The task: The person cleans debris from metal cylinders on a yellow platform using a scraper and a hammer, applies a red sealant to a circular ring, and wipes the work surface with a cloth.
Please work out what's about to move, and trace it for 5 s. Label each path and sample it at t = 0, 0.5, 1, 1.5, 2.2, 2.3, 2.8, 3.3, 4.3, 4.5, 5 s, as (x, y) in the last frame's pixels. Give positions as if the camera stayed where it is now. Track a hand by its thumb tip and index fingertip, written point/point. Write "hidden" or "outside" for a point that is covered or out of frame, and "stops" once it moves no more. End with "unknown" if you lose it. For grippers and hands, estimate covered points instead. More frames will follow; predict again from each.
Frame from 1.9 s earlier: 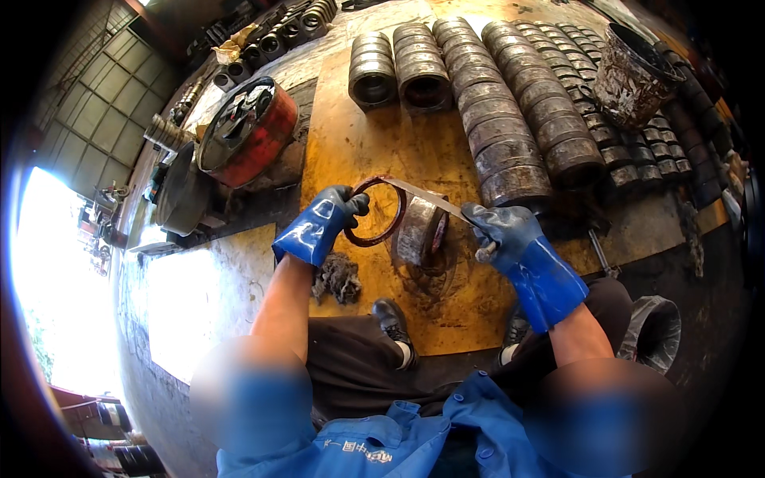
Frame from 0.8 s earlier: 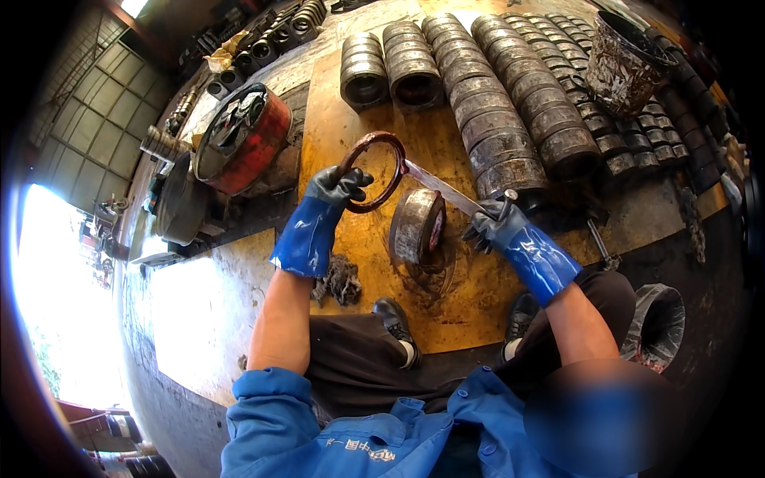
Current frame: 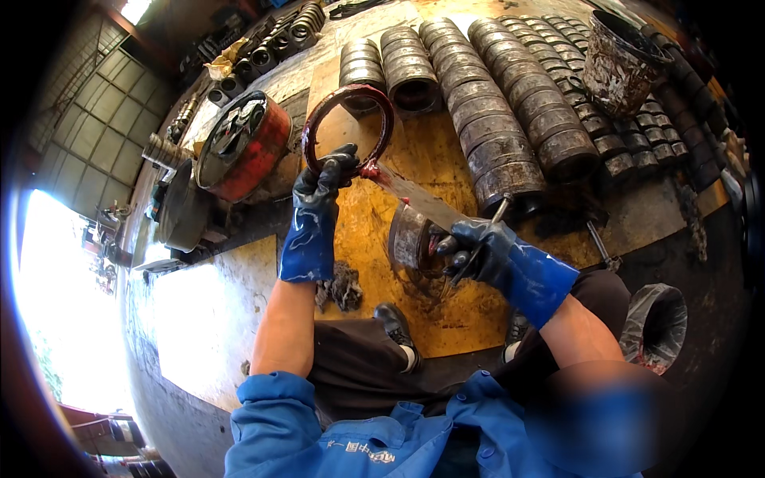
dark red greasy ring: (348, 131) (366, 165) (363, 182) (372, 198) (390, 219) (392, 219) (392, 217) (388, 217) (392, 202) (388, 199) (388, 186)
flat metal scraper with bolt: (424, 203) (451, 189) (442, 191) (443, 196) (441, 207) (441, 209) (453, 202) (467, 146) (625, 362) (620, 371) (643, 382)
left hand: (332, 163)/(346, 159) (352, 182)/(359, 182) (344, 185)/(350, 192) (348, 197)/(355, 203) (369, 213)/(377, 217) (371, 215)/(378, 218) (367, 215)/(376, 219) (377, 215)/(381, 217) (376, 196)/(378, 199) (374, 195)/(375, 197) (368, 185)/(372, 184)
right hand: (458, 223)/(442, 230) (478, 209)/(470, 210) (482, 214)/(473, 214) (480, 208)/(471, 213) (482, 218)/(474, 223) (480, 219)/(472, 227) (498, 214)/(490, 224) (539, 179)/(530, 190) (613, 382)/(617, 379) (602, 395)/(610, 389) (631, 400)/(628, 392)

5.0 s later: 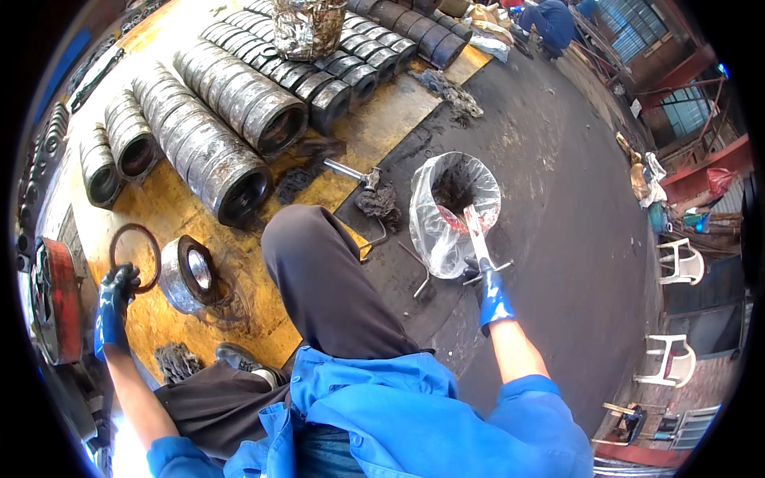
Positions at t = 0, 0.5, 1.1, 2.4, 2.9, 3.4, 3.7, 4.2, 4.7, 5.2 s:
dark red greasy ring: (135, 258) (102, 249) (61, 231) (124, 281) (159, 295) (176, 289) (171, 273) (133, 226) (155, 241) (149, 252)
flat metal scraper with bolt: (478, 239) (485, 243) (126, 190) (167, 265) (192, 271) (199, 263) (188, 237) (198, 227) (192, 211) (171, 238)
left hand: (122, 269)/(126, 266) (94, 270)/(100, 259) (68, 271)/(64, 254) (103, 290)/(113, 288) (129, 299)/(132, 293) (152, 303)/(153, 299) (151, 290)/(149, 289) (127, 255)/(137, 252) (146, 265)/(143, 265) (138, 270)/(143, 273)
right hand: (482, 259)/(472, 257) (495, 250)/(483, 248) (167, 194)/(152, 210) (193, 241)/(200, 269) (217, 245)/(224, 270) (220, 242)/(228, 268) (222, 218)/(220, 245) (225, 222)/(210, 240) (227, 218)/(214, 232) (207, 252)/(203, 245)

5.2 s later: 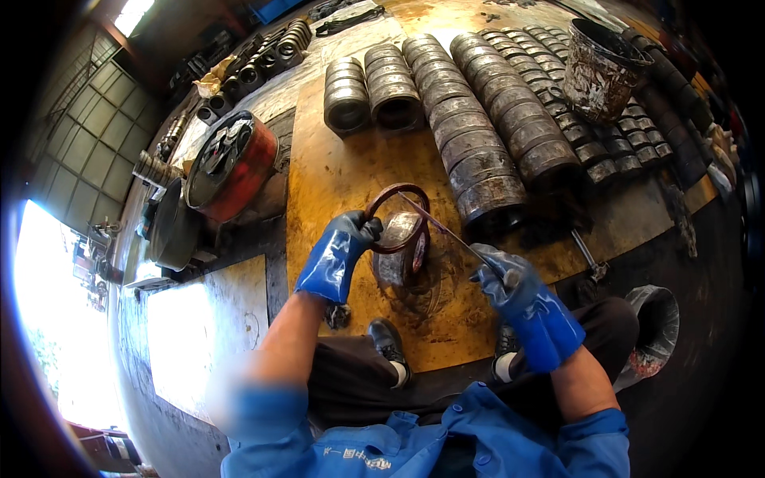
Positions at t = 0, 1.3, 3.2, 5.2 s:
dark red greasy ring: (396, 217) (386, 235) (388, 211) (412, 227)
flat metal scraper with bolt: (447, 232) (449, 233) (435, 221) (463, 213)
left hand: (374, 224)/(375, 228) (375, 239)/(372, 244) (369, 219)/(372, 224) (384, 234)/(391, 235)
right hand: (479, 270)/(474, 258) (490, 243)/(479, 243) (485, 276)/(471, 246) (507, 241)/(489, 242)

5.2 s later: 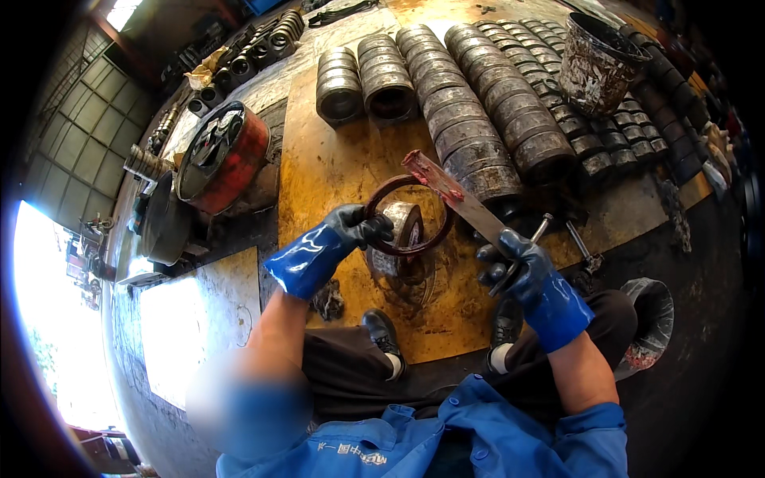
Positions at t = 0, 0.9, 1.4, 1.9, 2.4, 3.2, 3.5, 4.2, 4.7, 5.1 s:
dark red greasy ring: (408, 215) (411, 197) (385, 188) (373, 190) (365, 187) (378, 187) (384, 174) (365, 176) (356, 169) (402, 174)
flat metal scraper with bolt: (460, 201) (468, 171) (677, 295) (621, 324) (591, 340) (582, 384) (648, 329) (434, 166) (412, 173) (441, 169)
left hand: (380, 222)/(386, 223) (390, 211)/(392, 208) (364, 196)/(365, 195) (356, 197)/(357, 199) (356, 197)/(357, 199) (361, 196)/(361, 199) (360, 190)/(365, 189) (351, 200)/(358, 198) (346, 192)/(352, 191) (381, 201)/(386, 196)
right hand: (506, 230)/(486, 231) (525, 214)/(495, 213) (667, 324)/(663, 317) (603, 344)/(611, 338) (578, 375)/(584, 369) (577, 405)/(573, 400) (633, 362)/(627, 354) (466, 189)/(449, 194) (462, 204)/(448, 212) (484, 193)/(466, 198)

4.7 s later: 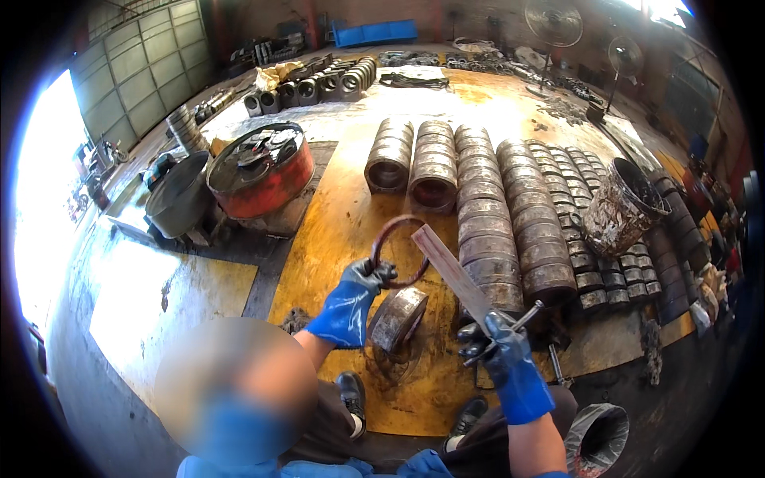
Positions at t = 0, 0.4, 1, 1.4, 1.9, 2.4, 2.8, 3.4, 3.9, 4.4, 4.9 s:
dark red greasy ring: (402, 251) (441, 272) (461, 273) (414, 292) (426, 270) (388, 245) (383, 237) (392, 237) (409, 264) (411, 261) (418, 265)
flat metal scraper with bolt: (455, 276) (476, 279) (455, 280) (428, 306) (440, 302) (442, 300) (443, 296) (453, 295) (465, 292) (463, 291) (480, 285)
left hand: (386, 267)/(390, 268) (417, 288)/(420, 285) (434, 257)/(425, 238) (418, 278)/(418, 273) (419, 249)/(410, 248) (358, 245)/(363, 244) (352, 242)/(356, 241) (360, 244)/(365, 243) (375, 260)/(383, 257) (383, 265)/(389, 258) (384, 265)/(389, 258)
right hand: (487, 315)/(471, 317) (504, 309)/(487, 309) (473, 317)/(469, 313) (442, 323)/(433, 313) (451, 325)/(450, 316) (465, 324)/(450, 325) (471, 325)/(452, 325) (481, 323)/(467, 324) (499, 325)/(479, 324) (501, 327)/(482, 329) (503, 325)/(486, 322)

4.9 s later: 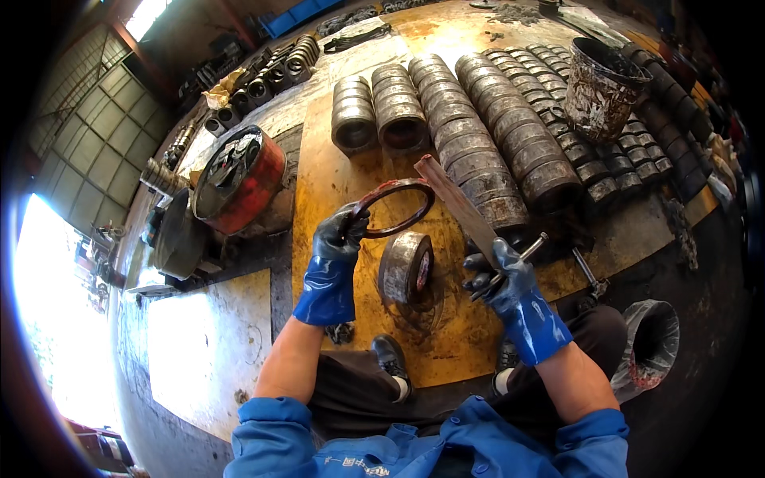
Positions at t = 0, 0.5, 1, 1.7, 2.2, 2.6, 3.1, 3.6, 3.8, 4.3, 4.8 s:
dark red greasy ring: (392, 208) (385, 214) (366, 184) (296, 223) (350, 226) (367, 253) (382, 220) (423, 232) (436, 231) (563, 113) hidden
flat metal scraper with bolt: (459, 207) (434, 219) (462, 191) (373, 232) (382, 236) (424, 258) (441, 242) (466, 244) (467, 237) (588, 115) (623, 63)
left hand: (357, 220)/(360, 212) (363, 226)/(368, 214) (335, 209)/(345, 199) (330, 228)/(359, 196) (328, 212)/(337, 204) (340, 234)/(346, 224) (348, 225)/(354, 218) (389, 232)/(393, 225) (410, 240)/(412, 232) (410, 232)/(406, 224) (400, 234)/(397, 225)
right hand: (498, 243)/(480, 244) (478, 260)/(462, 261) (503, 240)/(479, 243) (439, 271)/(414, 274) (453, 275)/(422, 283) (474, 266)/(451, 283) (497, 258)/(474, 276) (498, 260)/(480, 266) (504, 256)/(484, 263) (601, 112)/(590, 127) (644, 74)/(639, 83)

